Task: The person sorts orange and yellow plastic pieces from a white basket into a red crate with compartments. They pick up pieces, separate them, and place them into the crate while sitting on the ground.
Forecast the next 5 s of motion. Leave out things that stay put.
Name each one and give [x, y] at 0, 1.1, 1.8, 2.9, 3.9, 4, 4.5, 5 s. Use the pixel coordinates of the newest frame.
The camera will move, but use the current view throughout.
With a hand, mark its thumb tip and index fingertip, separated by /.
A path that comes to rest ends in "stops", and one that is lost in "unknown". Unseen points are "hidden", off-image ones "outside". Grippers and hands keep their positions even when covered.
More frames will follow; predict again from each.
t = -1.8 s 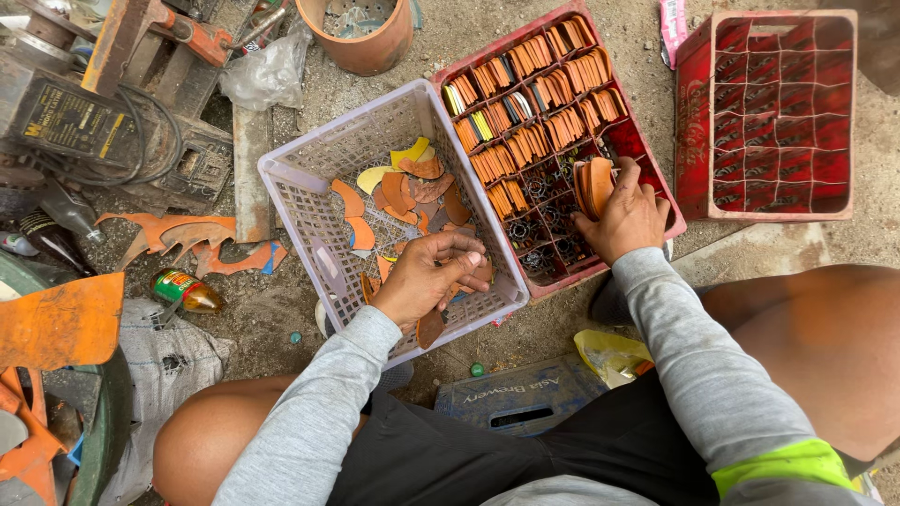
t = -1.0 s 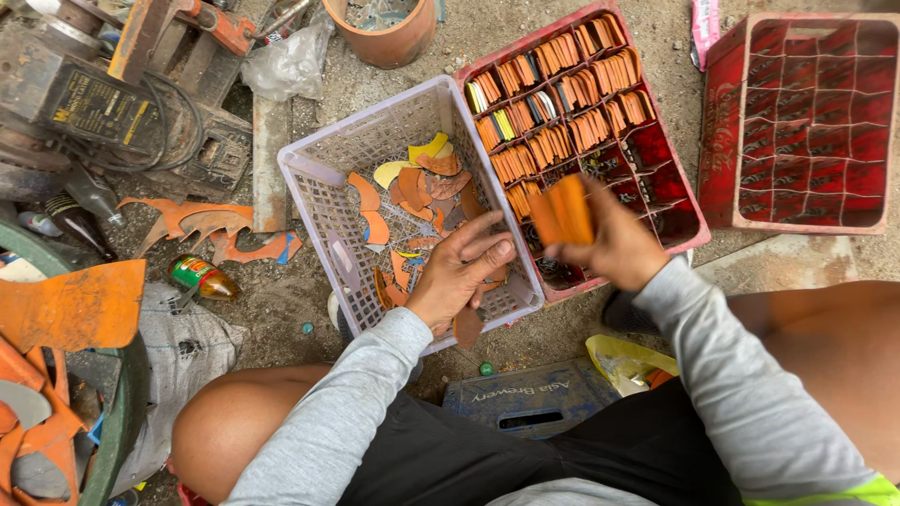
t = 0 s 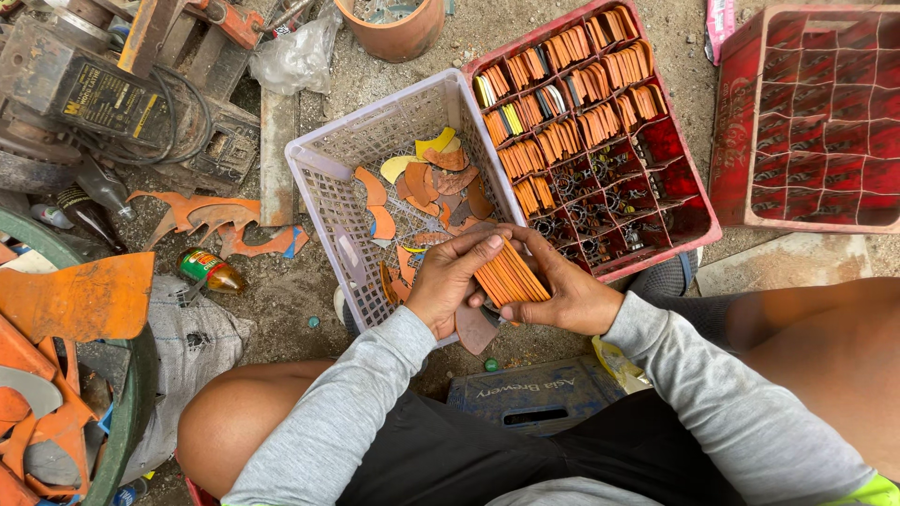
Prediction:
thick stack of orange plastic pieces: [509, 274] [511, 243] [586, 181] [570, 178] [566, 180] [573, 176] stops
bunch of brown and orange plastic pieces: [474, 323] [475, 308] [434, 296] [439, 307] [430, 314] [425, 308] [380, 262] [457, 287]
left hand: [495, 239]/[509, 235] [472, 212]/[486, 207] [444, 202]/[455, 203] [478, 233]/[477, 221] [482, 240]/[481, 228] [475, 234]/[473, 222] [376, 172]/[387, 175] [452, 190]/[472, 198]
right hand: [504, 316]/[499, 225] [527, 280]/[545, 217] [582, 205]/[623, 160] [558, 191]/[590, 147] [574, 190]/[584, 146] [572, 189]/[588, 135] [532, 270]/[517, 214] [493, 294]/[479, 262]

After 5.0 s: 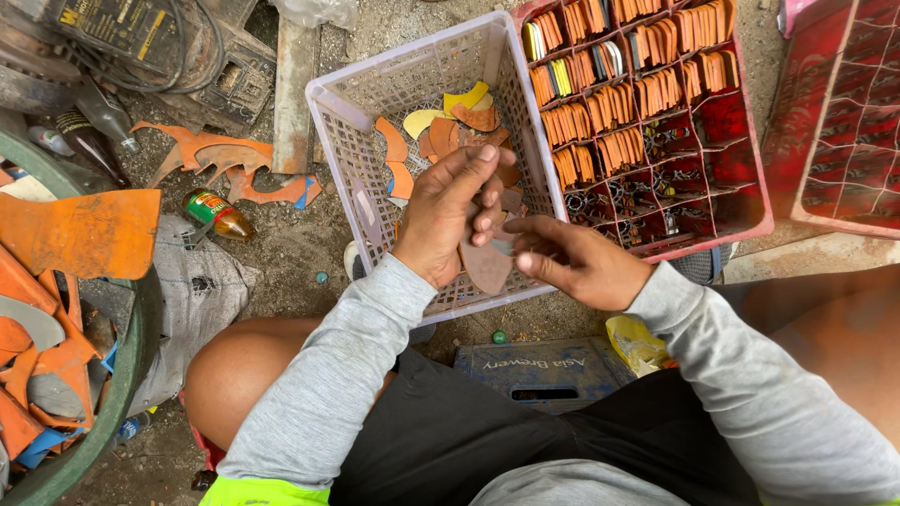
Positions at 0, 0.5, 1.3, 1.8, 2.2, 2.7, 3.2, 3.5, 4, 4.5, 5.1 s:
bunch of brown and orange plastic pieces: [484, 259] [452, 191] [221, 144] [312, 157] [322, 156] hidden hidden hidden [459, 191] [447, 210] [450, 189]
thin stack of curved orange pieces: hidden hidden hidden hidden hidden [482, 207] [534, 167] [571, 217] [519, 199] [503, 212] [503, 198]
left hand: [491, 152]/[510, 163] [435, 118]/[485, 128] [260, 107]/[282, 106] [354, 129]/[357, 149] [363, 125]/[368, 135] [468, 242]/[453, 238] [492, 218]/[479, 199] [493, 220]/[482, 217] [489, 204]/[489, 195] [480, 200]/[480, 177] [491, 175]/[490, 151]
right hand: [520, 269]/[506, 233] [502, 211]/[476, 217] [483, 211]/[517, 196] [481, 224]/[490, 224] [494, 150]/[505, 159] [482, 219]/[483, 199] [539, 162]/[536, 162] [583, 219]/[577, 218] [544, 201]/[530, 189] [519, 255]/[517, 224] [513, 251]/[515, 198]

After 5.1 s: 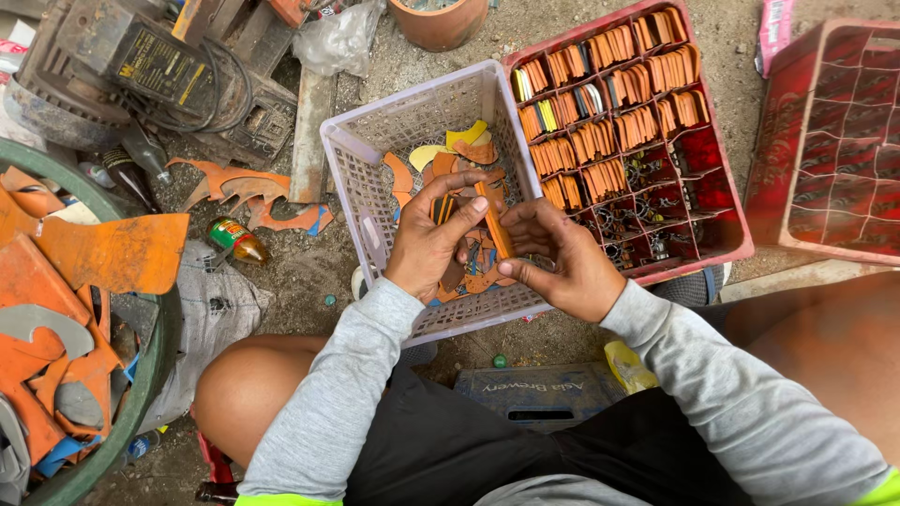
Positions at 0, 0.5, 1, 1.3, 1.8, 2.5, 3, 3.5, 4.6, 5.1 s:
bunch of brown and orange plastic pieces: [444, 214] [451, 213] [325, 169] [300, 186] [305, 192] [413, 206] [435, 216] [451, 233] [445, 261] [443, 208]
thin stack of curved orange pieces: [494, 222] [501, 217] [375, 149] [358, 173] [358, 179] [464, 205] [488, 201] [491, 246] [485, 246] [488, 236]
curved orange plastic piece: hidden hidden hidden hidden hidden [480, 254] [517, 231] [506, 234] [500, 227] [500, 229]
left hand: [481, 201]/[482, 180] [493, 204]/[493, 171] [362, 138]/[346, 91] [348, 162]/[333, 107] [348, 169]/[340, 130] [460, 196]/[440, 172] [466, 211]/[469, 187] [482, 217]/[486, 187] [473, 200]/[485, 188] [478, 190]/[487, 177]
right hand: [503, 271]/[505, 222] [508, 267]/[514, 222] [512, 253]/[506, 232] [449, 247]/[447, 229] [422, 231]/[425, 221] [502, 259]/[511, 253] [537, 232]/[543, 229] [507, 256]/[520, 233] [516, 273]/[517, 243] [514, 270]/[516, 237]

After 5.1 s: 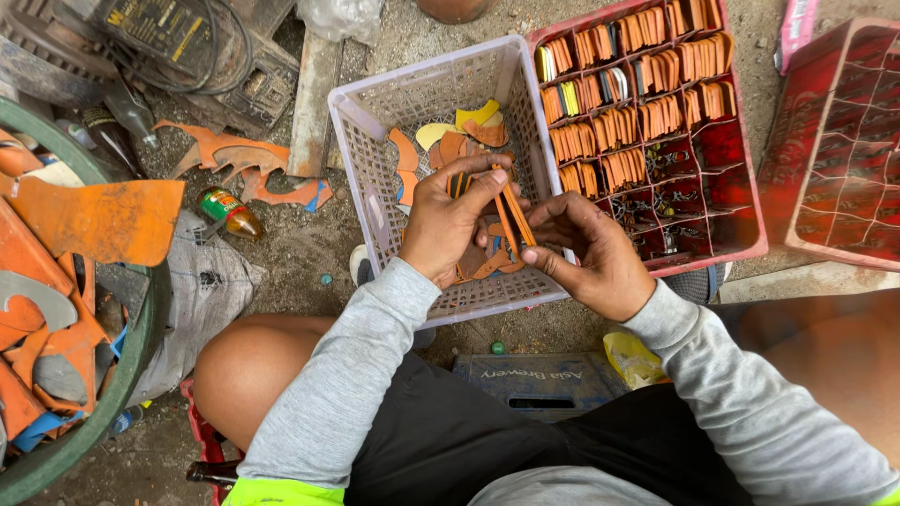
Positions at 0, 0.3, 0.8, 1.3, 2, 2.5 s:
bunch of brown and orange plastic pieces: [460, 190] [370, 215] [296, 202] [298, 200] [370, 187] [443, 199]
thin stack of curved orange pieces: [505, 222] [404, 158] [328, 156] [331, 161] [420, 198] [481, 226]
curved orange plastic piece: [517, 215] [412, 148] [333, 139] [336, 148] [431, 193] [493, 222]
curved dark orange plastic piece: hidden hidden hidden hidden [481, 178] [524, 218]
left hand: [498, 173]/[507, 160] [362, 110]/[376, 93] [266, 112]/[277, 89] [273, 123]/[284, 103] [406, 161]/[419, 148] [482, 186]/[493, 174]
right hand: [530, 258]/[533, 224] [553, 215]/[549, 210] [490, 234]/[498, 240] [470, 164]/[492, 168] [464, 193]/[483, 161] [548, 255]/[538, 220]

